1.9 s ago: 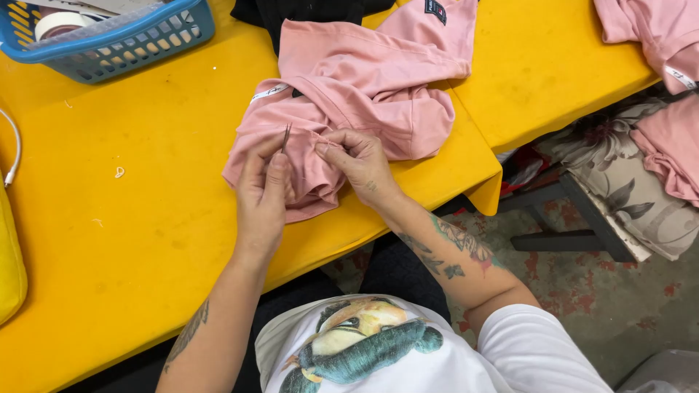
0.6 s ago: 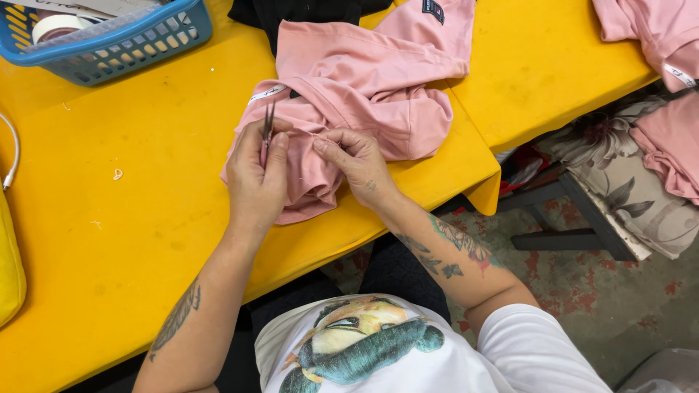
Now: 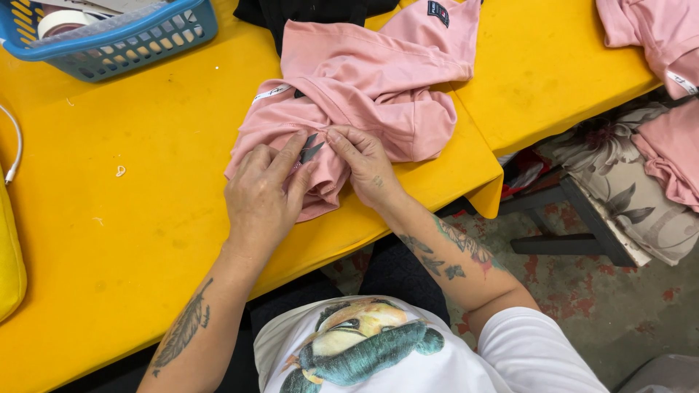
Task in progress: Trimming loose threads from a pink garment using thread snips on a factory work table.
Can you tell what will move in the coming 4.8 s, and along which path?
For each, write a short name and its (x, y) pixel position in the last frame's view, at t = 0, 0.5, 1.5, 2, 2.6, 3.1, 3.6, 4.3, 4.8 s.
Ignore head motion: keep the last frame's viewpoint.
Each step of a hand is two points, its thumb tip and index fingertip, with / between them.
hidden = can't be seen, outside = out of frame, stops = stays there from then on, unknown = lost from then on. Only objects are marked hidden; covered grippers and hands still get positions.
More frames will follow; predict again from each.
pink-handled thread snips: (304, 156) (302, 153) (302, 155) (295, 160) (293, 164) (290, 159) (293, 156) (276, 137) (276, 141)
left hand: (310, 162)/(304, 135) (307, 159)/(302, 135) (310, 159)/(303, 137) (300, 170)/(297, 147) (295, 170)/(296, 152) (291, 163)/(297, 152) (294, 161)/(299, 152) (285, 151)/(287, 142) (282, 161)/(286, 147)
right hand: (330, 131)/(321, 130) (327, 130)/(316, 126) (319, 147)/(316, 129) (317, 148)/(313, 138) (303, 160)/(303, 148) (303, 166)/(299, 157) (303, 167)/(299, 157) (358, 108)/(345, 114) (343, 109)/(343, 103)

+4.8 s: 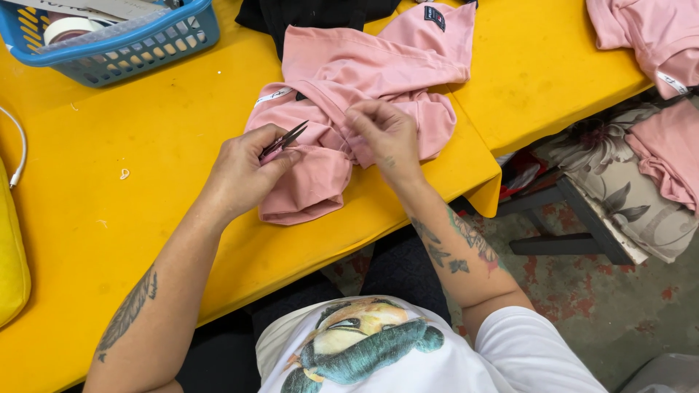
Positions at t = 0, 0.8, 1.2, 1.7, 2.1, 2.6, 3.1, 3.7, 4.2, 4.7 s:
pink-handled thread snips: (281, 142) (254, 129) (298, 145) (278, 142) (266, 109) (270, 145) (261, 92) (316, 161) (324, 162) (325, 161)
left hand: (287, 162)/(291, 148) (256, 138)/(257, 124) (291, 149)/(314, 134) (283, 159)/(288, 139) (279, 123)/(285, 112) (286, 163)/(290, 150) (271, 100)/(276, 91) (322, 174)/(320, 148) (333, 169)/(330, 143) (334, 170)/(330, 145)
right hand: (347, 110)/(347, 105) (325, 161)/(325, 143) (331, 156)/(330, 144) (340, 156)/(341, 147) (352, 155)/(352, 149) (357, 144)/(350, 139) (340, 150)/(331, 132) (337, 150)/(331, 133) (338, 151)/(332, 135) (339, 150)/(335, 141)

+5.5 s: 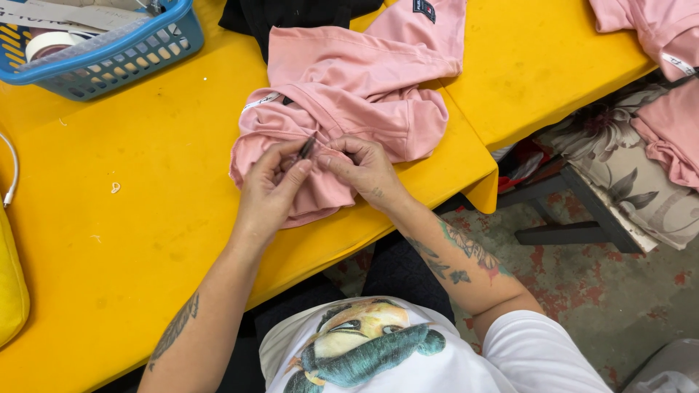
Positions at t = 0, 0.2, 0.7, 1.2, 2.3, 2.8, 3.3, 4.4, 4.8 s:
pink-handled thread snips: (303, 154) (306, 169) (314, 171) (314, 170) (310, 163) (315, 165) (318, 166) (323, 164) (317, 166)
left hand: (308, 160)/(307, 138) (316, 181)/(311, 157) (319, 180)/(316, 157) (319, 180)/(317, 155) (316, 168)/(317, 145) (321, 176)/(318, 148) stops
right hand: (319, 157)/(318, 150) (324, 157)/(323, 148) (328, 156)/(328, 147) stops

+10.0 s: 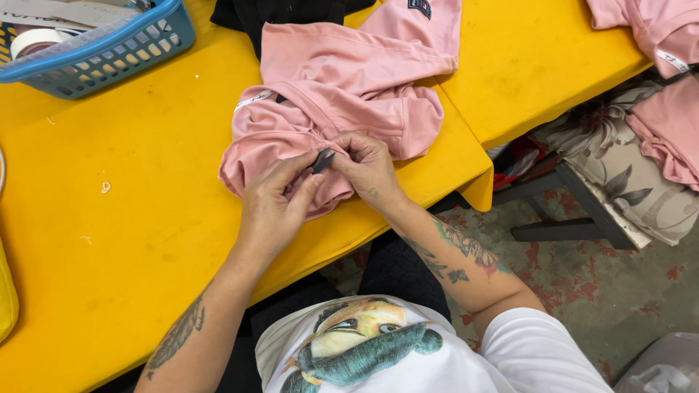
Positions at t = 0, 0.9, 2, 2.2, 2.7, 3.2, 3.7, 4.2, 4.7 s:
pink-handled thread snips: (318, 165) (308, 162) (330, 149) (315, 147) (293, 139) (192, 86) (110, 31) outside (281, 56)
left hand: (323, 175)/(319, 153) (309, 172)/(311, 151) (322, 160)/(317, 147) (320, 157)/(319, 150) (304, 144)/(306, 125) (219, 82)/(222, 88) (158, 30)/(152, 52) outside (309, 74)/(299, 86)
right hand: (325, 148)/(324, 144) (321, 147)/(317, 146) (334, 158)/(326, 151) (331, 145)/(324, 142) (323, 144)/(323, 138) (333, 133)/(324, 141) (336, 130)/(335, 126) (355, 71)/(347, 76) outside

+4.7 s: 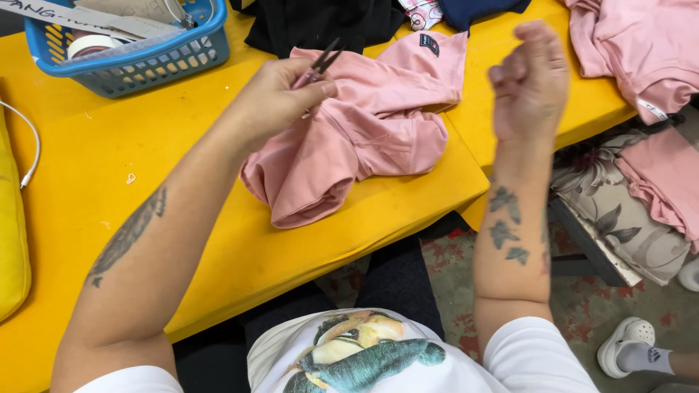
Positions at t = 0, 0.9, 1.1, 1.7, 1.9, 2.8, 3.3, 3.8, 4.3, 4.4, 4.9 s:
pink-handled thread snips: (315, 71) (288, 81) (307, 69) (312, 64) (272, 136) (308, 153) (316, 159) (316, 158) (320, 157) stops
left hand: (336, 88)/(326, 97) (309, 100)/(312, 103) (331, 91)/(329, 91) (321, 79)/(328, 64) (276, 160)/(277, 144) (313, 163)/(315, 134) (321, 170)/(316, 146) (320, 167)/(315, 144) (322, 168)/(319, 146) stops
right hand: (530, 25)/(522, 38) (455, 62)/(457, 63) (336, 154)/(341, 112) (343, 143)/(340, 143) (345, 140)/(345, 137) (321, 146)/(318, 137) (330, 149)/(323, 140) (329, 147)/(324, 136) stops

